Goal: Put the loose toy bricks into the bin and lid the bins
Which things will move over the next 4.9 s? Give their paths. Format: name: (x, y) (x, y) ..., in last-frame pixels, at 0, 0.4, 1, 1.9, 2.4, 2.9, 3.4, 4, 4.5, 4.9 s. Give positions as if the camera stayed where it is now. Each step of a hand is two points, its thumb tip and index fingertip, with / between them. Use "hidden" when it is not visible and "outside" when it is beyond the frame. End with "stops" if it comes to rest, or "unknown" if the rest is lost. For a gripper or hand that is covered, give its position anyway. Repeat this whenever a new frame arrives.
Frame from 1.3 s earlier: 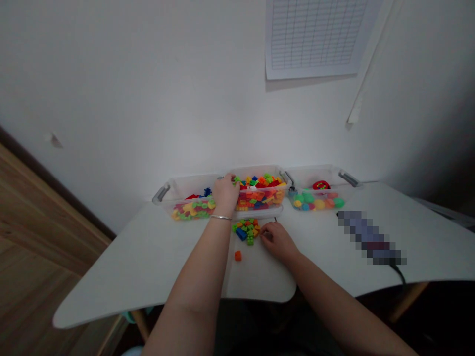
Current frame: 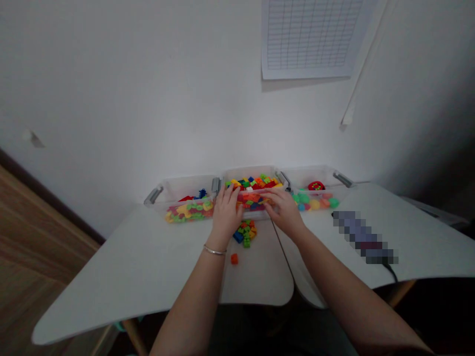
green toy brick: (231, 230) (231, 230) (231, 230) (231, 230) (231, 229) (230, 229) (226, 224) (230, 185) stops
left hand: (240, 204)/(240, 187) (236, 205)/(239, 188) (231, 207)/(238, 188) (232, 195)/(234, 192) (232, 224)/(235, 220) (229, 232)/(232, 226) (227, 226)/(228, 222) (234, 185)/(232, 181) (233, 193)/(230, 180) (240, 227)/(242, 223)
right hand: (266, 204)/(260, 196) (242, 189)/(250, 189) (239, 186)/(245, 187) (250, 195)/(252, 191) (261, 219)/(257, 210) (261, 235)/(255, 230) stops

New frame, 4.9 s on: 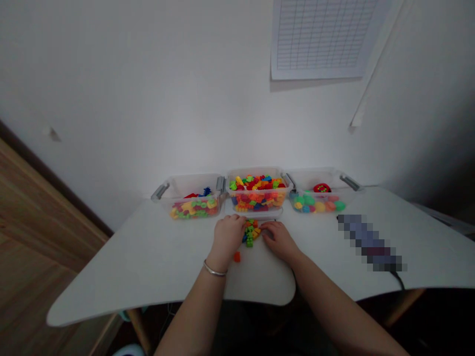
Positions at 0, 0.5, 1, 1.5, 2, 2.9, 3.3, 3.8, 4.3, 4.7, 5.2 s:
yellow toy brick: hidden hidden (235, 228) (238, 193) hidden hidden hidden hidden hidden hidden hidden
orange square toy brick: (237, 257) (237, 257) (237, 257) (237, 257) (237, 257) (237, 254) (238, 252) (238, 247) (238, 188) hidden hidden
left hand: (243, 225)/(246, 222) (235, 230)/(242, 226) (233, 231)/(234, 227) (240, 198)/(236, 188) (244, 188)/(243, 184) (246, 254)/(242, 241) (237, 256)/(242, 251) (236, 245)/(240, 239) (241, 190)/(240, 186) (247, 184)/(246, 179) (248, 208)/(252, 203)

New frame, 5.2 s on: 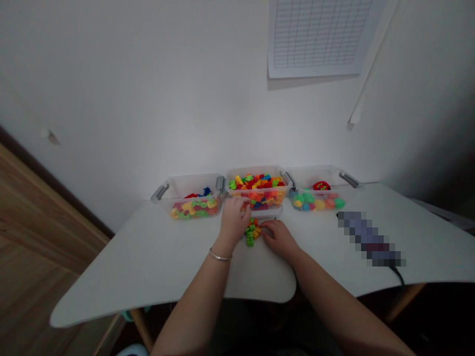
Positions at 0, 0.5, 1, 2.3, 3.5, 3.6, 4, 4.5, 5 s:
yellow toy brick: hidden hidden (264, 230) (276, 178) hidden hidden hidden hidden hidden
yellow toy brick: (256, 234) (256, 234) (256, 234) (256, 234) (263, 234) (263, 235) (277, 201) (265, 175) hidden
left hand: (248, 206)/(251, 202) (256, 237)/(258, 224) (254, 234)/(256, 224) (248, 235)/(252, 224) (247, 234)/(251, 224) (247, 234)/(251, 224) (246, 233)/(249, 222) stops
right hand: (265, 233)/(258, 227) (263, 236)/(255, 229) (264, 234)/(261, 227) (272, 180)/(271, 175) (263, 237)/(261, 233) (263, 238)/(262, 233) (275, 204)/(280, 200) (263, 178)/(266, 173) (263, 181)/(262, 181)

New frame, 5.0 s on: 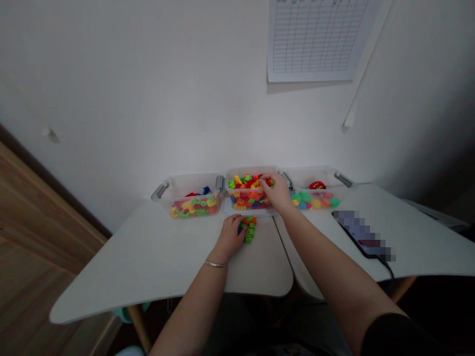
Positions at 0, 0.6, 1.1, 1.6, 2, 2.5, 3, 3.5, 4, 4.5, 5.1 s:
orange toy brick: (254, 221) (257, 223) (260, 225) (264, 225) (266, 226) (274, 193) (271, 180) hidden hidden hidden hidden
green toy brick: hidden hidden hidden hidden (253, 222) (253, 222) (253, 222) (253, 222) (253, 222) (259, 222) (269, 209)
left hand: (244, 229)/(246, 218) (244, 228)/(246, 218) (250, 232)/(252, 221) (250, 233)/(254, 222) (241, 224)/(245, 217) (234, 225)/(234, 217) stops
right hand: (262, 180)/(261, 180) (257, 227)/(247, 219) (260, 226)/(255, 225) (269, 232)/(259, 222) (268, 229)/(260, 223) (272, 196)/(271, 190) (269, 179)/(269, 174) (264, 190)/(266, 178) (260, 223)/(249, 218) (259, 225)/(255, 221) (268, 212)/(269, 201)

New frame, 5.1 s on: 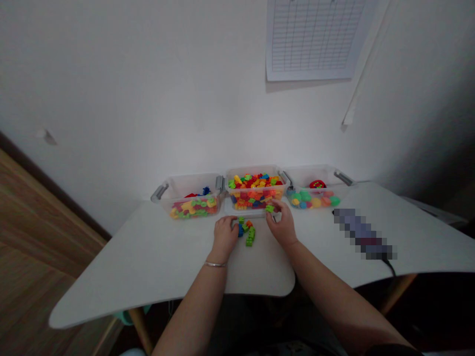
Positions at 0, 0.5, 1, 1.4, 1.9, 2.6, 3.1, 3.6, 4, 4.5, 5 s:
green toy brick: (269, 209) (272, 172) hidden hidden hidden hidden hidden hidden hidden hidden hidden
small orange toy brick: (249, 224) (249, 224) (249, 224) (253, 225) (257, 225) (261, 227) (276, 187) (263, 177) hidden hidden hidden
green toy brick: (243, 221) (243, 221) (243, 221) (243, 221) (243, 221) (243, 221) (243, 221) (243, 221) (243, 221) (250, 220) (256, 220)
right hand: (269, 212)/(270, 201) (272, 174)/(274, 173) (272, 177)/(270, 173) (245, 223)/(240, 220) (262, 228)/(252, 224) (259, 229)/(258, 226) (271, 189)/(277, 186) (260, 179)/(259, 179) (258, 197)/(252, 194) (247, 227)/(240, 219) (248, 226)/(243, 222)

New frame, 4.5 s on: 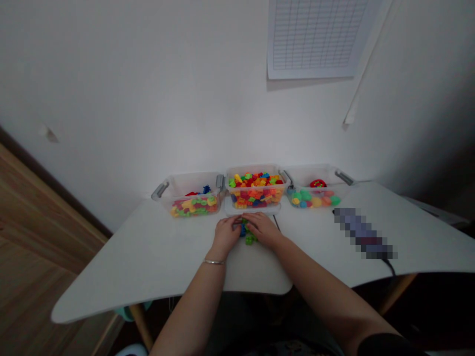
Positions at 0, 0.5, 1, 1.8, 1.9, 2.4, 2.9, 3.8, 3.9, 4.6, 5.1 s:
green toy brick: (249, 219) (256, 218) (263, 218) (267, 208) (268, 198) hidden hidden hidden hidden hidden hidden
blue toy brick: (243, 230) (243, 230) (241, 229) (241, 224) (241, 223) (241, 218) (241, 218) (258, 207) (262, 198) (262, 184) hidden
green toy brick: (249, 240) (249, 240) (249, 240) (249, 240) (249, 240) (249, 240) (249, 240) hidden hidden (242, 231) (241, 228)
left hand: (238, 225)/(241, 215) (238, 226)/(240, 216) (238, 224)/(241, 219) (246, 230)/(241, 221) (246, 229)/(241, 221) (243, 223)/(239, 214) (243, 224)/(238, 214) (253, 237)/(251, 218) (255, 240)/(253, 221) (246, 234)/(248, 225) (244, 231)/(245, 225)
right hand: (247, 225)/(241, 217) (248, 224)/(243, 221) (265, 223)/(260, 217) (266, 211)/(268, 207) (268, 202)/(272, 198) (255, 181)/(256, 181) (247, 213)/(247, 209) (260, 212)/(264, 211) (265, 203)/(269, 203) (258, 182)/(258, 184) (255, 221)/(252, 217)

